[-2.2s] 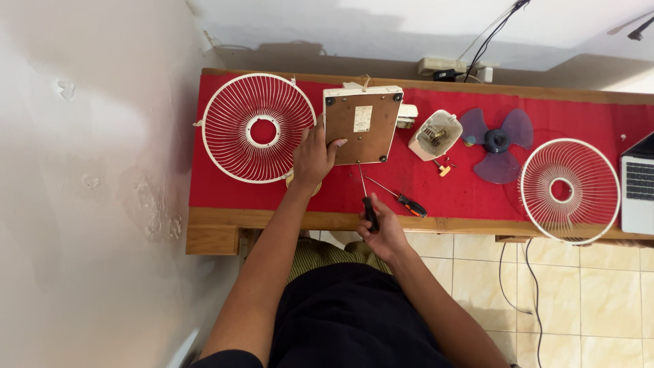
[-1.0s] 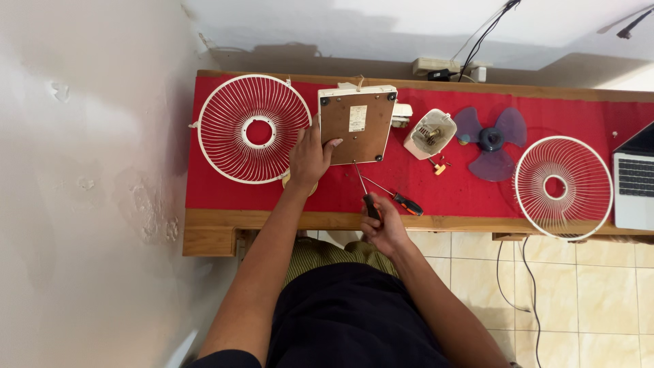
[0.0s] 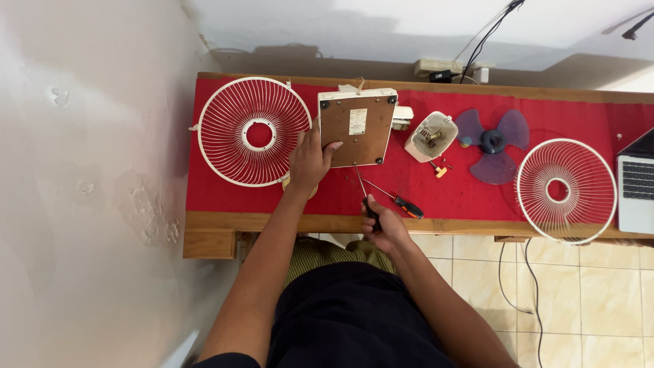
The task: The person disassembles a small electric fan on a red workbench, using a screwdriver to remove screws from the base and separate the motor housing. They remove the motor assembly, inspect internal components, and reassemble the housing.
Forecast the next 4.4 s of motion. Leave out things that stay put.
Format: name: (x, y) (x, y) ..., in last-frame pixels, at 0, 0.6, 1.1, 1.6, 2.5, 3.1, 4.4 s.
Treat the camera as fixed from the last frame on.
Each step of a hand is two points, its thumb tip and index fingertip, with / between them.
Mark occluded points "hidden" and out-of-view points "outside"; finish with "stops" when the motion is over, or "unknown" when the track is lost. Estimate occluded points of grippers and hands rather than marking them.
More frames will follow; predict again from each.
white fan base with stand: (357, 129) (356, 129) (356, 129) (358, 130) (357, 129) (352, 130) (352, 146)
long black-handled screwdriver: (367, 200) (364, 197) (367, 199) (366, 194) (364, 194) (465, 193) (460, 212)
left hand: (341, 143)/(317, 118) (340, 143)/(316, 118) (340, 143)/(317, 117) (340, 146)/(319, 118) (339, 145)/(319, 116) (338, 144)/(320, 116) (329, 163)/(319, 133)
right hand: (372, 196)/(366, 205) (363, 200)/(358, 208) (374, 197)/(355, 206) (366, 199)/(368, 196) (367, 189)/(354, 194) (451, 202)/(462, 193) (373, 175)/(384, 152)

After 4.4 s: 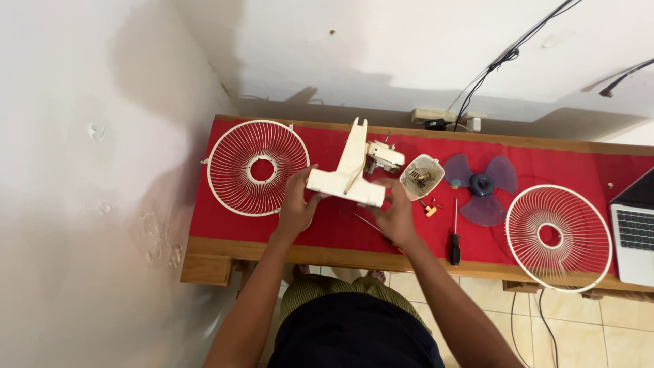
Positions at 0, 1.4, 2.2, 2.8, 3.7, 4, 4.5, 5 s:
white fan base with stand: (346, 178) (341, 200) (338, 177) (340, 176) (342, 177) (339, 173) (354, 175) (354, 174)
fan motor assembly: (384, 156) (377, 156) (425, 125) (419, 139) (416, 146) (415, 135) (410, 120) (400, 120)
left hand: (325, 193)/(316, 165) (353, 186)/(333, 158) (349, 181)/(334, 152) (350, 180)/(344, 176) (312, 166)/(299, 145) (351, 173)/(333, 153) (348, 164)/(350, 143) (365, 164)/(337, 142)
right hand: (367, 205)/(376, 184) (376, 167)/(375, 143) (414, 141)/(415, 114) (407, 159)/(407, 130) (406, 166)/(405, 138) (406, 154)/(404, 126) (406, 139)/(392, 111) (400, 135)/(385, 107)

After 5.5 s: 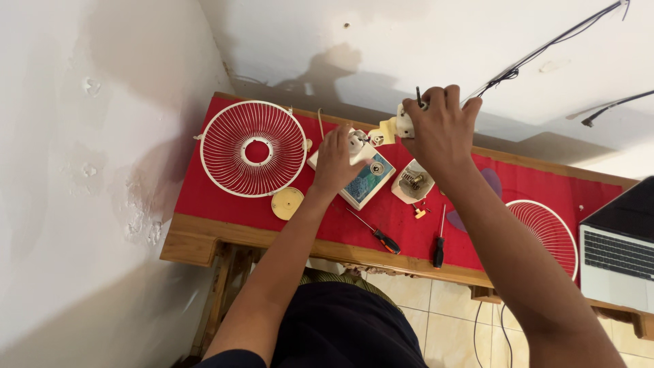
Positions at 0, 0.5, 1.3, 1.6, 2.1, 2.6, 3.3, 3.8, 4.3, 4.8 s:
fan motor assembly: (415, 120) (402, 124) (407, 130) (412, 126) (410, 111) (394, 110) (391, 108) (406, 104) stops
left hand: (373, 161)/(350, 123) (386, 147)/(383, 124) (379, 149)/(380, 127) (379, 166)/(352, 120) (371, 147)/(359, 127) (372, 140)/(361, 118) (378, 146)/(364, 116) (407, 147)/(375, 92) (400, 130)/(391, 79) (384, 125)/(378, 81)
right hand: (409, 138)/(409, 108) (395, 139)/(390, 115) (393, 133)/(415, 105) (395, 133)/(420, 98) (395, 113)/(427, 73) (374, 110)/(406, 69) (370, 110)/(402, 67) (395, 81)/(421, 82) (389, 105)/(417, 66) (411, 130)/(425, 79)

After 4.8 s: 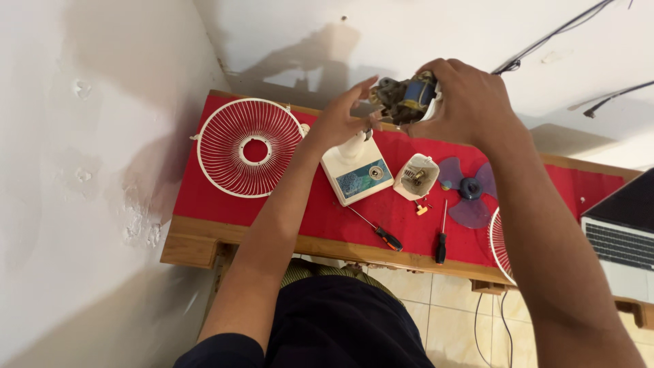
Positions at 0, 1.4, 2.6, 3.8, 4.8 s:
white fan base with stand: (357, 166) (349, 166) (349, 166) (344, 157) (351, 157)
fan motor assembly: (407, 100) (399, 109) (388, 114) (390, 132) (396, 134)
left hand: (381, 123)/(375, 77) (375, 137)/(373, 116) (370, 140)/(368, 116) (373, 149)/(372, 114) (377, 151)/(370, 119)
right hand: (409, 131)/(424, 77) (382, 111)/(429, 106) (372, 97)/(422, 101) (379, 141)/(418, 132) (377, 141)/(418, 135)

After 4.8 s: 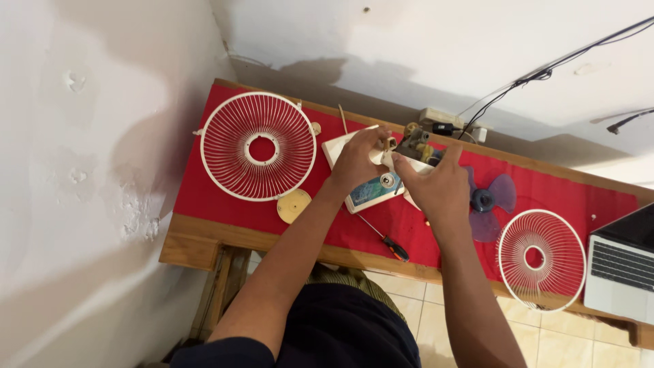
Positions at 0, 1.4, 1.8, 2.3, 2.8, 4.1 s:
white fan base with stand: (364, 171) (358, 173) (357, 178) (349, 191) (350, 206) (365, 208)
fan motor assembly: (417, 156) (408, 145) (393, 144) (341, 113) (346, 118) (337, 118)
left hand: (391, 167)/(388, 133) (386, 165)/(387, 133) (388, 157)/(384, 133) (356, 144)/(357, 133) (363, 152)/(348, 128) (366, 143)/(361, 126)
right hand: (396, 162)/(441, 158) (385, 141)/(442, 138) (378, 143)/(424, 140) (377, 156)/(403, 123) (343, 176)/(369, 153) (381, 204)/(405, 180)

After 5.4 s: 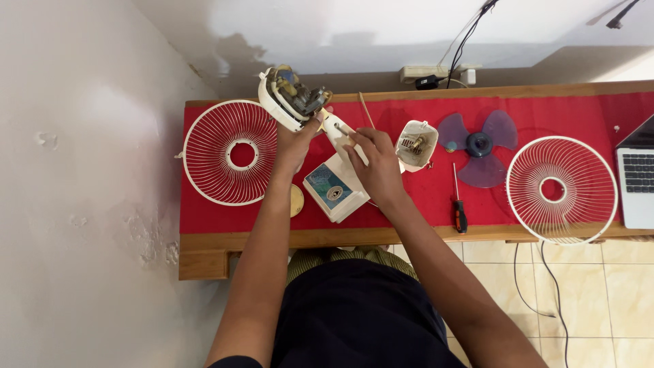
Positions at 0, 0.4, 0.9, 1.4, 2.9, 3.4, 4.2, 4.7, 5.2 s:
fan motor assembly: (290, 98) (290, 100) (292, 100) (295, 103) (301, 109) (298, 114) (304, 115) (308, 118) (311, 120)
left hand: (320, 115)/(317, 97) (322, 117)/(319, 100) (323, 119)/(322, 104) (323, 120)/(317, 106) (327, 124)/(318, 111) (326, 128)/(322, 116) (331, 132)/(324, 118) (333, 135)/(325, 120) (335, 139)/(324, 121)
right hand: (346, 148)/(352, 133) (335, 142)/(342, 131) (334, 139)/(341, 130) (337, 149)/(342, 119) (340, 128)/(343, 142) (342, 129)/(350, 138) (337, 146)/(358, 141) (351, 142)/(360, 147) (361, 133)/(344, 165)

